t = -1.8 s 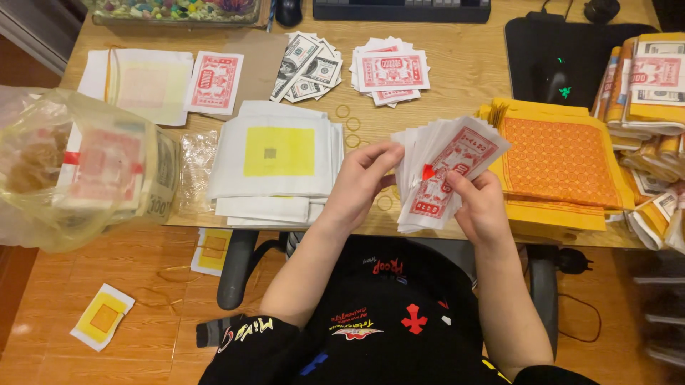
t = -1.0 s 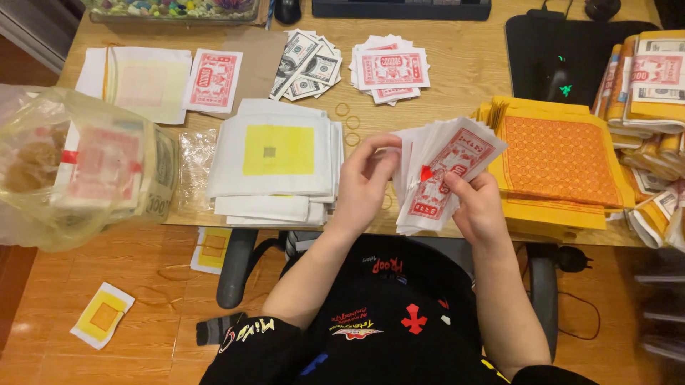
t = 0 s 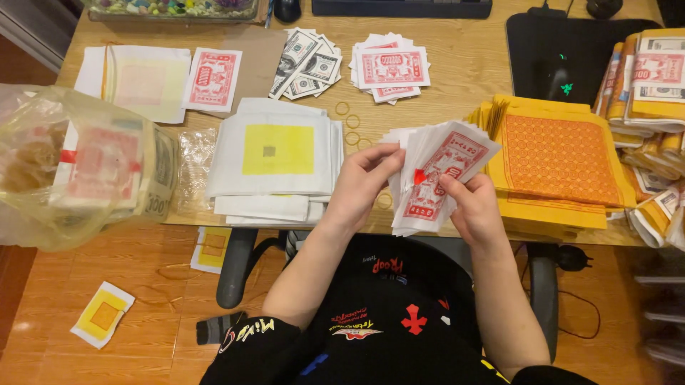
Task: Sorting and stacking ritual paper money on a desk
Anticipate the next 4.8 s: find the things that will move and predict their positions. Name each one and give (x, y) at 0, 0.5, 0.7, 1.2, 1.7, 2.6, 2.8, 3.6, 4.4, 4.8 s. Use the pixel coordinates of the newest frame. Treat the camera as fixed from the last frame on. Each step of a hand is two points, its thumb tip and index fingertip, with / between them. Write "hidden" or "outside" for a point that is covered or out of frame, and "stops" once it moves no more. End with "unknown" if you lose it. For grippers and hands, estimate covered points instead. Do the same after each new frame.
red paper money bundle with red band: (441, 176) (440, 177) (441, 176) (438, 177) (443, 173) (427, 185) (433, 184) (409, 199) stops
small stack of red paper money: hidden hidden hidden hidden hidden (507, 137) (565, 125) (421, 105) (370, 69) (407, 28)
left hand: (403, 154)/(405, 147) (403, 155)/(399, 135) (399, 153)/(400, 143) (404, 154)/(395, 143) (426, 198)/(423, 164) (407, 182)/(417, 177) (413, 180)/(415, 173) (396, 107)/(388, 66) (355, 91)/(348, 80) (319, 111)/(322, 104)
right hand: (439, 177)/(439, 161) (441, 177)/(439, 162) (439, 177)/(437, 161) (436, 179)/(435, 165) (434, 177)/(435, 174) (518, 138)/(527, 121) (586, 127)/(601, 111) (426, 108)/(430, 99) (404, 87)/(409, 83) (437, 37)/(441, 38)

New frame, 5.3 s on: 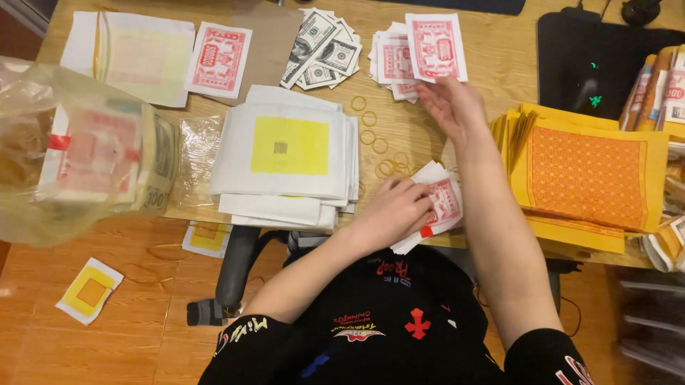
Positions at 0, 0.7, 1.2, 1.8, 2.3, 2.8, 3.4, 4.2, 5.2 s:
red paper money bundle with red band: (430, 206) (433, 204) (437, 204) (443, 169) (462, 187) (453, 199) (454, 217) (469, 232) (470, 227)
small stack of red paper money: (436, 47) (419, 60) stops
left hand: (431, 215)/(426, 208) (421, 214)/(425, 170) (424, 208)/(423, 156) (416, 159)/(415, 145) (429, 173)/(430, 164) (432, 179)/(426, 150) (422, 179)/(432, 175) (449, 209)/(454, 197) (435, 193)/(438, 188)
right hand: (436, 78)/(441, 77) (434, 153)/(446, 134) (434, 185)/(432, 156) (450, 179)/(459, 148) (456, 190)/(460, 172) (450, 204)/(448, 188) (456, 217)/(452, 203) (460, 229)/(460, 213) (469, 216)/(473, 203)

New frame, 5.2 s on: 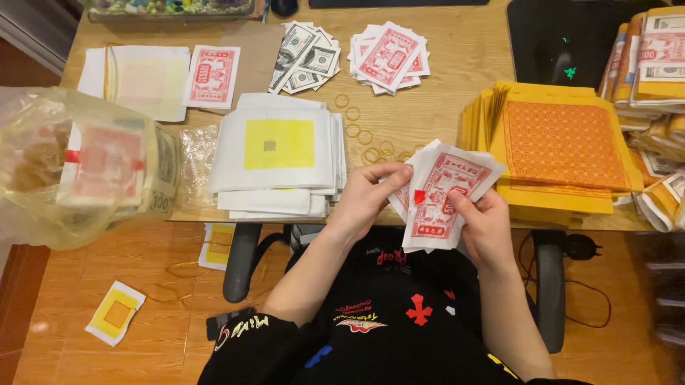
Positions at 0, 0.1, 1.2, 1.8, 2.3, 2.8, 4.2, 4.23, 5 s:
red paper money bundle with red band: (447, 198) (447, 197) (458, 188) (461, 186) (465, 189) (458, 196) (414, 210) (418, 206) (449, 175)
loose bunch of red paper money: hidden hidden hidden hidden hidden hidden (404, 140) (405, 140) (394, 172)
left hand: (410, 169)/(414, 164) (410, 170)/(413, 165) (404, 170)/(396, 142) (418, 176)/(419, 172) (412, 167)/(419, 163) (410, 166)/(411, 151) (381, 146)/(374, 141) (380, 146)/(374, 140) (363, 151)/(415, 150)
right hand: (448, 189)/(451, 177) (446, 191)/(450, 178) (465, 185)/(471, 173) (466, 181)/(470, 171) (476, 185)/(484, 173) (476, 187)/(482, 180) (423, 222)/(425, 204) (426, 214)/(429, 199) (458, 162)/(464, 149)

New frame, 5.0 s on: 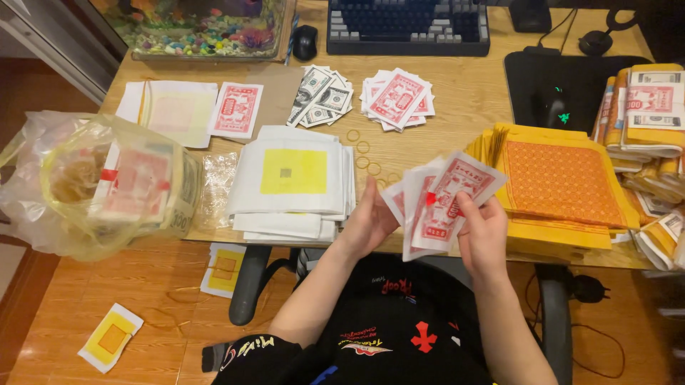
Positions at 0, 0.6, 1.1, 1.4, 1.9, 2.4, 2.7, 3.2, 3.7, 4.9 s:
red paper money bundle with red band: (452, 204) (442, 216) (500, 188) (506, 189) (445, 206) (466, 195) (483, 193) (454, 208) (448, 211) (444, 213)
loose bunch of red paper money: (400, 199) (402, 216) (407, 187) (403, 182) (413, 197) (421, 209) (425, 201) (411, 200) stops
left hand: (372, 179)/(420, 180) (420, 216)/(415, 193) (404, 189)/(394, 188) (394, 177)/(390, 190) (426, 204)/(406, 167) (415, 205)/(423, 192) (402, 201)/(406, 174) (414, 197)/(418, 193) (420, 200)/(418, 193) (410, 193)/(412, 192)
right hand: (460, 192)/(466, 181) (445, 202)/(443, 188) (510, 182)/(519, 174) (515, 184)/(521, 176) (448, 196)/(446, 185) (474, 190)/(471, 181) (489, 189)/(486, 178) (464, 198)/(470, 185) (451, 199)/(453, 188) (447, 200)/(447, 191)

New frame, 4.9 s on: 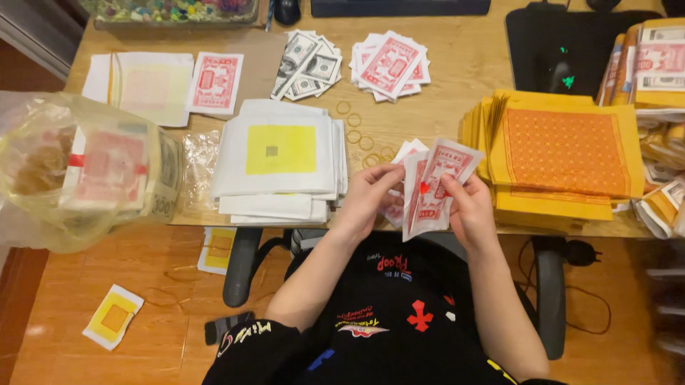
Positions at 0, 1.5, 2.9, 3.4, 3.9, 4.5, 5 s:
red paper money bundle with red band: (440, 189) (459, 194) (412, 197) (363, 209) (347, 141) (398, 165) (413, 172)
red paper money note: hidden hidden hidden (440, 177) (436, 175) (419, 181) (403, 188)
left hand: (404, 168)/(406, 167) (415, 210)/(435, 198) (406, 183)/(412, 180) (366, 178)/(382, 169) (330, 141)/(327, 136) (379, 161)/(375, 159) (374, 156)/(380, 158)
right hand: (443, 175)/(444, 165) (454, 181)/(461, 164) (443, 192)/(446, 160) (445, 177)/(445, 170) (450, 179)/(479, 149) (431, 172)/(443, 154) (435, 163)/(441, 166)

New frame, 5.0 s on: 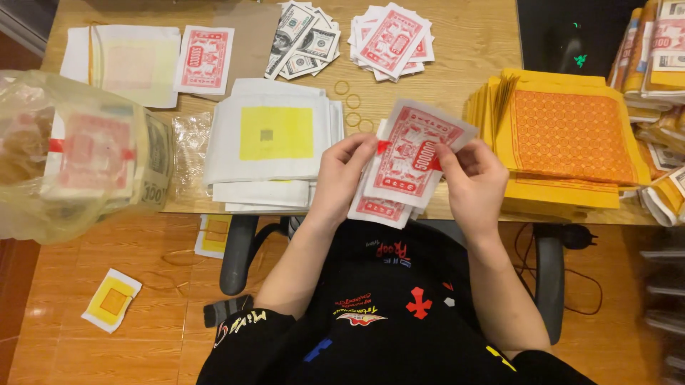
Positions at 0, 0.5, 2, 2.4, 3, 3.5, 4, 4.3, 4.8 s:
red paper money bundle with red band: (414, 155) (420, 151) (447, 113) (457, 103) (399, 185) (399, 185) (399, 185) hidden hidden
red paper money note: hidden hidden (381, 115) (339, 80) (386, 120) (344, 131) (299, 130) stops
red paper money note: hidden hidden hidden hidden hidden (443, 112) (410, 165) (404, 170) (409, 172)
left hand: (373, 138)/(380, 140) (257, 113)/(257, 112) (370, 150)/(363, 151) (327, 127)/(322, 140) (380, 155)/(361, 167) (326, 144)/(312, 155) (273, 117)/(251, 87) (394, 152)/(384, 124) (397, 151)/(394, 115)
right hand: (437, 145)/(444, 149) (437, 142)/(443, 146) (462, 146)/(457, 142) (478, 150)/(476, 140) (392, 180)/(402, 142) (475, 109)/(482, 107) (436, 150)/(434, 141) (420, 174)/(418, 163) (428, 174)/(457, 147)

